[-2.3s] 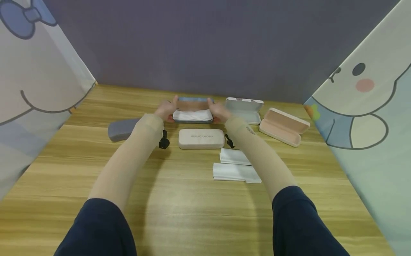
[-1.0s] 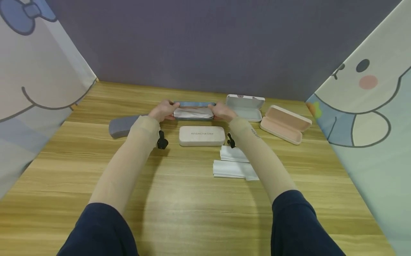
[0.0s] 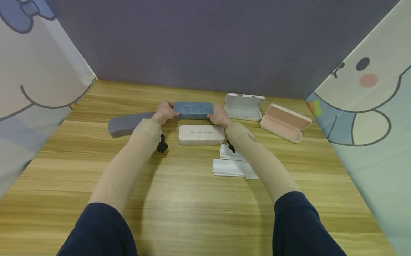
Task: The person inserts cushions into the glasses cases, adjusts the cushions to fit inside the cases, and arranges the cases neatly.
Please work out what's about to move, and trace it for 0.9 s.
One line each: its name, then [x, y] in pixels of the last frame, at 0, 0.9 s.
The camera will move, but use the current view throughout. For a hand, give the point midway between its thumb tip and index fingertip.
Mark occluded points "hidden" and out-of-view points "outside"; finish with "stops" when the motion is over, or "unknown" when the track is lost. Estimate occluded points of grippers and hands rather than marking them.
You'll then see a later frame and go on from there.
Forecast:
blue glasses case: [193, 110] [175, 105]
left hand: [173, 107] [154, 106]
right hand: [209, 116] [189, 108]

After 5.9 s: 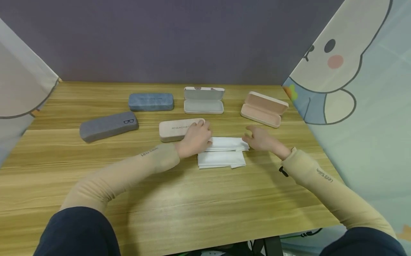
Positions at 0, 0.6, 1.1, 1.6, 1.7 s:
folded white cloth: [227, 144] [227, 143] [227, 141] [218, 114] [214, 108]

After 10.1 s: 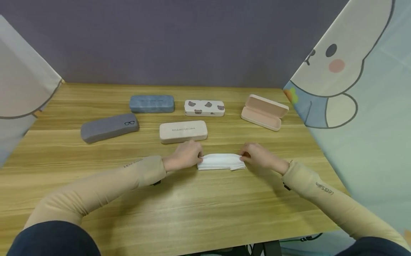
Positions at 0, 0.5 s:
folded white cloth: [222, 161] [229, 146]
left hand: [200, 163] [206, 147]
right hand: [242, 160] [250, 149]

